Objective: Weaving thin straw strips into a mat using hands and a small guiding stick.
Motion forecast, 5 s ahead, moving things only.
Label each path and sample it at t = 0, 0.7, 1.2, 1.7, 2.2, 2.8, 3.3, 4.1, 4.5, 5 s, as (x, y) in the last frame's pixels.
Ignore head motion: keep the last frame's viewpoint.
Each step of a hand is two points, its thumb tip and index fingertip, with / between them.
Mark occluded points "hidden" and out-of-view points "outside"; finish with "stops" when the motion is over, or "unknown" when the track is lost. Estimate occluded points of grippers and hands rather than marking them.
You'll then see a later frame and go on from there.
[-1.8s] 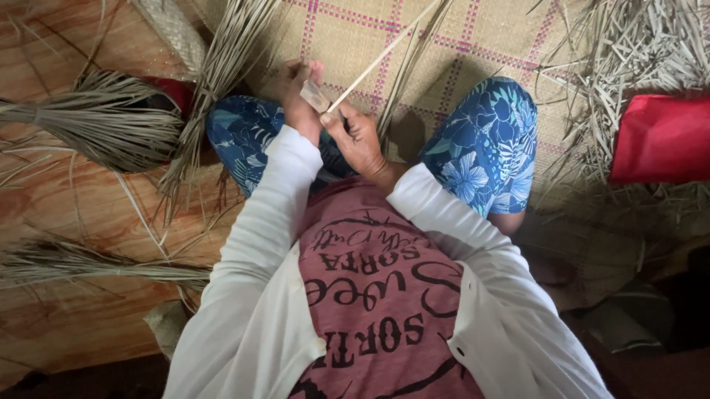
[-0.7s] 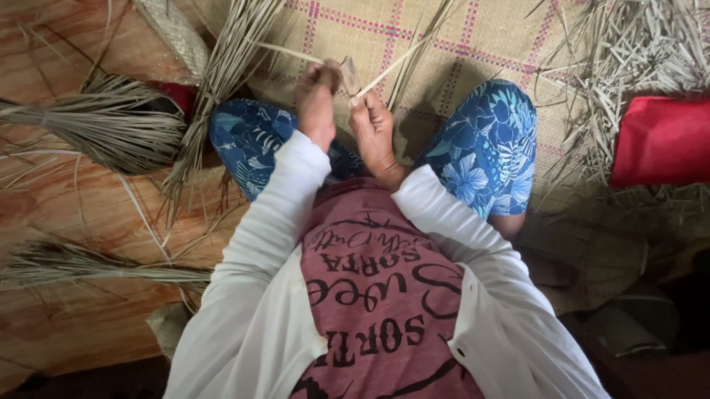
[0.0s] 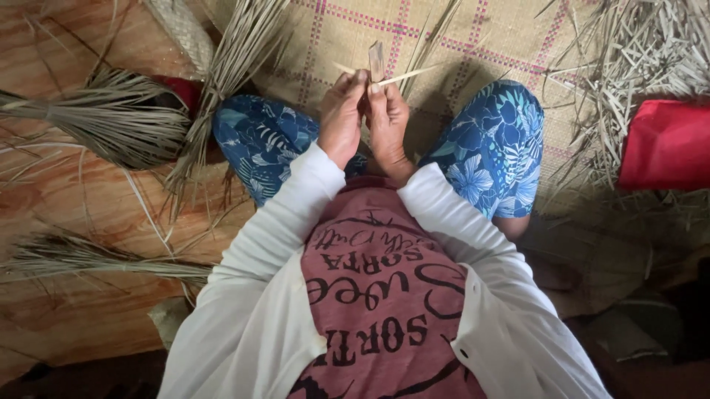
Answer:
flat wooden stick: (377, 69) (366, 84) (379, 68) (420, 48) (518, 59) (425, 58) (643, 72) (375, 86) (366, 69) (397, 76)
thin straw strip: (379, 83) (373, 95) (384, 79) (379, 72) (385, 57) (387, 73) (468, 64) (384, 86) (386, 78) (387, 75)
left hand: (328, 66)/(346, 70) (298, 53)/(307, 52) (368, 91)/(370, 88) (321, 77)/(325, 84) (294, 63)/(298, 71) (366, 83)/(370, 83) (300, 90)/(306, 88) (356, 91)/(365, 82) (355, 92)/(347, 74) (316, 84)/(313, 76)
right hand: (375, 89)/(368, 94) (366, 108)/(364, 107) (382, 91)/(378, 100) (419, 70)/(414, 80) (525, 54)/(493, 63) (412, 63)/(406, 66) (677, 43)/(649, 37) (384, 84)/(377, 110) (368, 87)/(361, 97) (402, 78)/(392, 94)

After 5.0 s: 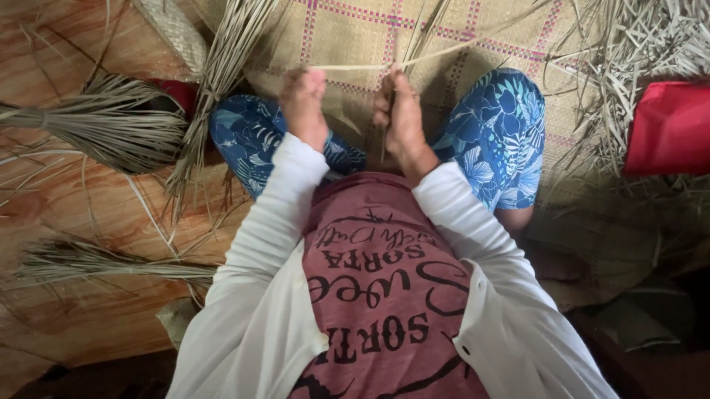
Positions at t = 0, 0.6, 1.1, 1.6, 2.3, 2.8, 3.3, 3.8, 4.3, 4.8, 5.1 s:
flat wooden stick: (393, 69) (391, 65) (384, 62) (379, 65) (493, 53) (621, 83) (460, 50) (566, 43) (591, 43) (388, 96) (385, 94)
thin straw strip: (383, 68) (396, 69) (398, 68) (385, 74) (392, 59) (433, 62) (388, 54) (484, 56) (471, 57) (440, 45) (439, 65)
left hand: (311, 80)/(308, 71) (291, 55)/(267, 31) (344, 78)/(327, 56) (365, 91)/(369, 88) (277, 77)/(287, 77) (269, 67)/(278, 71) (370, 79)/(376, 83) (362, 107)/(371, 111) (364, 106)/(375, 108) (370, 94)/(375, 105) (367, 94)/(375, 103)
right hand: (398, 70)/(389, 87) (391, 80)/(390, 93) (385, 79)/(385, 97) (384, 83)/(381, 97) (499, 46)/(487, 68) (660, 66)/(636, 50) (439, 57)/(430, 43) (538, 29)/(529, 34) (586, 39)/(577, 40) (390, 98)/(378, 87) (390, 98)/(375, 82)

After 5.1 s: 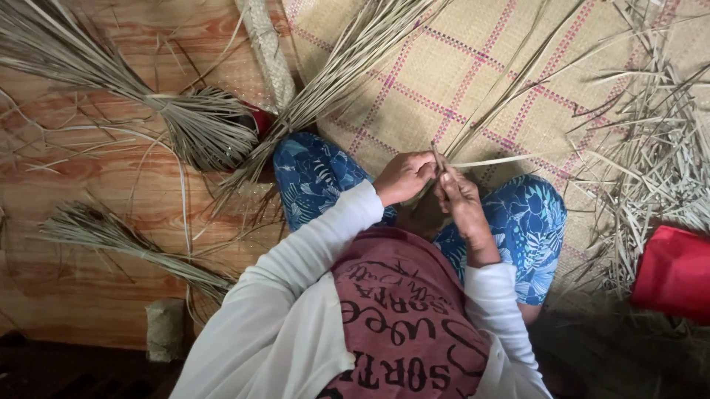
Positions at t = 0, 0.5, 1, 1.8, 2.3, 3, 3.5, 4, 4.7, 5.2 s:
flat wooden stick: (443, 171) (466, 166) (482, 165) (444, 182) (479, 185) (461, 181) (528, 160) (466, 162) (570, 161) (485, 164)
thin straw strip: (494, 162) (495, 156) (495, 158) (483, 159) (473, 167) (479, 162) (444, 170) (411, 134) (471, 154) (461, 146)
left hand: (431, 166)/(434, 174) (425, 170)/(427, 179) (378, 184)/(378, 195) (426, 179)/(425, 189) (379, 201)/(380, 193) (412, 187)/(410, 194) (351, 204)/(354, 207) (381, 175)/(385, 169) (386, 188)/(390, 186) (413, 187)/(412, 188)
right hand: (446, 175)/(437, 160) (469, 165)/(457, 151) (486, 165)/(472, 152) (449, 176)/(436, 166) (483, 167)/(473, 181) (461, 169)/(444, 174) (537, 144)/(516, 134) (459, 156)/(471, 135) (592, 119)/(587, 120) (547, 134)/(533, 138)

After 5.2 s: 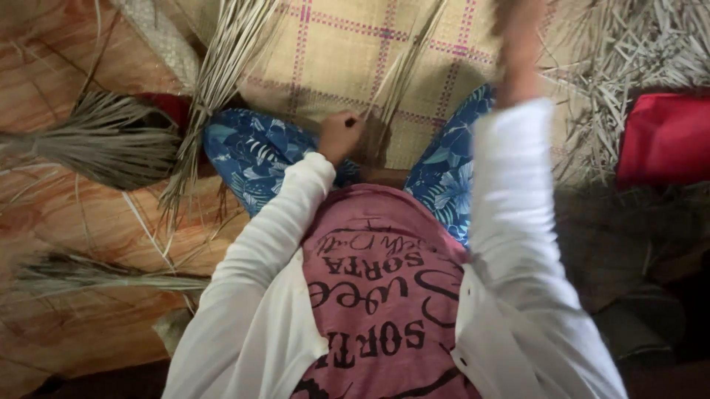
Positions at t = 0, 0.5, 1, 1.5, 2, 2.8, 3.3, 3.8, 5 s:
flat wooden stick: (433, 70) (396, 83) (406, 76) (430, 75) (379, 106) (362, 108) (407, 78) (416, 57) (412, 66)
thin straw strip: (399, 58) (415, 44) (387, 51) (385, 57) (371, 53) (402, 30) (398, 55) (391, 57) hidden
small bunch of straw strips: (413, 53) (413, 53) (400, 37) (386, 48) (400, 9) stops
left hand: (361, 125)/(361, 126) (376, 122)/(378, 110) (354, 111)/(351, 93) (370, 106)/(354, 107) (341, 93)/(344, 97) (344, 111)/(347, 118) (346, 119)/(344, 126) (352, 127)/(346, 131) outside
right hand: (494, 8)/(480, 19) (398, 105)/(401, 105) (409, 72)/(403, 75) (440, 58)/(419, 69) (369, 98)/(371, 117) (354, 103)/(356, 110) (416, 80)/(405, 73) (415, 56)/(409, 62) (415, 57)/(404, 65)

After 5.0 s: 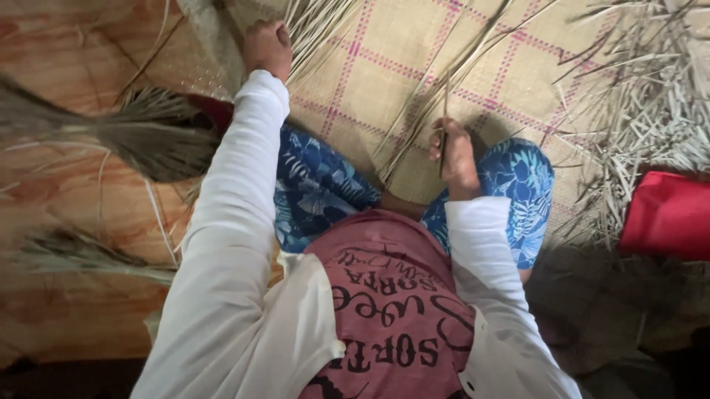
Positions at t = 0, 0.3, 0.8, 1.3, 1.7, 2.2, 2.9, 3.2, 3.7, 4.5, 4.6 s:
flat wooden stick: (445, 127) (443, 126) (457, 98) (415, 63) (575, 81) (461, 140) (375, 111) (367, 110) (364, 126) (392, 113) (389, 115)
thin straw strip: hidden hidden outside (373, 89) (400, 79) (370, 92) (432, 120) (425, 124) (414, 120) (422, 129) (418, 130)
left hand: (280, 32)/(282, 26) (279, 32)/(288, 28) (307, 20)/(314, 15) (335, 99)/(341, 94) (274, 87)/(279, 77) (348, 111)/(351, 109) (361, 138)/(358, 133) (359, 133)/(359, 128) (354, 118)/(359, 119) (364, 112)/(377, 118) (366, 113)/(377, 118)
right hand: (450, 120)/(438, 125) (449, 122)/(438, 127) (435, 114)/(431, 115) (396, 79)/(387, 82) (536, 78)/(517, 85) (456, 142)/(447, 143) (376, 130)/(370, 137) (366, 134)/(369, 127) (370, 150)/(366, 145) (393, 138)/(383, 132) (390, 141)/(383, 145)

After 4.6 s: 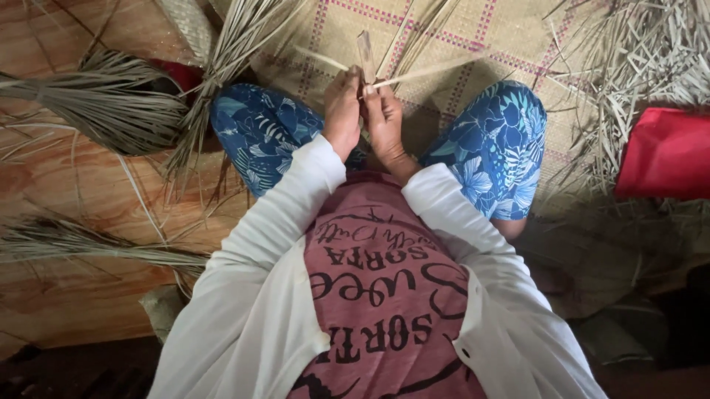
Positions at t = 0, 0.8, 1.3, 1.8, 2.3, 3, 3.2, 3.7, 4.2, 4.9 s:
flat wooden stick: (367, 64) (393, 60) (376, 67) (399, 61) (385, 63) (401, 62) (388, 65) (379, 72) (384, 66) (395, 67)
thin straw strip: (399, 79) (403, 78) (388, 84) (399, 81) (381, 82) (371, 78) (371, 82) (352, 71) (364, 80) (370, 79)
left hand: (342, 64)/(355, 70) (365, 81)/(378, 79) (357, 63)/(365, 70) (380, 87)/(389, 86) (371, 78)/(379, 78) (375, 82)/(394, 87) (370, 82)/(381, 84) (343, 59)/(347, 60) (365, 85)/(375, 84) (348, 69)/(355, 69)
right hand: (371, 93)/(364, 99) (390, 84)/(382, 91) (379, 94)/(375, 102) (397, 85)/(386, 93) (385, 92)/(376, 88) (397, 89)/(389, 98) (387, 92)/(378, 93) (380, 99)/(378, 110) (384, 91)/(378, 101) (389, 91)/(380, 90)

